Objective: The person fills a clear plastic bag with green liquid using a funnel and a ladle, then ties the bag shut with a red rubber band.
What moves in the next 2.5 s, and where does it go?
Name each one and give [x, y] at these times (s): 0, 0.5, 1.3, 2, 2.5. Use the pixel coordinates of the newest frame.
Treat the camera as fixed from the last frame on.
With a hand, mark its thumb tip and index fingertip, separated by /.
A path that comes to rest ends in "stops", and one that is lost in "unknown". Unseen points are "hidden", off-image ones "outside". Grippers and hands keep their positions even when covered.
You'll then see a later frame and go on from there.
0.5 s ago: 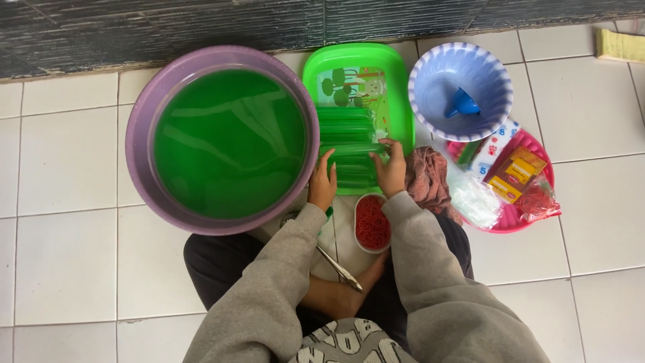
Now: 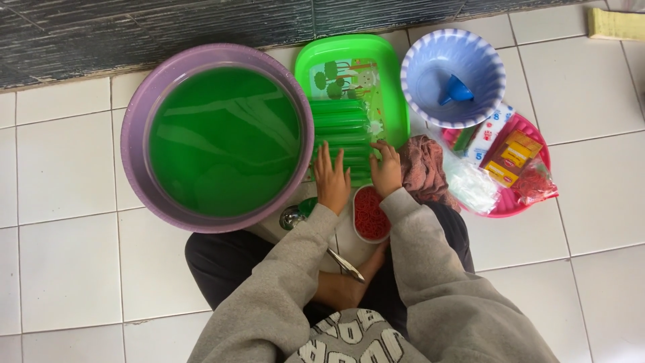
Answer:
empty clear plastic bag: hidden hidden [449, 179] [293, 210] [261, 286]
green funnel: [307, 207] [307, 207] [307, 207] [307, 207] [323, 210]
left hand: [348, 166]/[342, 149] [417, 179]/[422, 167] [441, 183]/[441, 181] [297, 202]/[310, 202] [271, 275]/[276, 274]
right hand: [373, 154]/[372, 143] [443, 168]/[447, 159] [453, 173]/[451, 174] [323, 240]/[324, 233] [327, 219]/[334, 214]

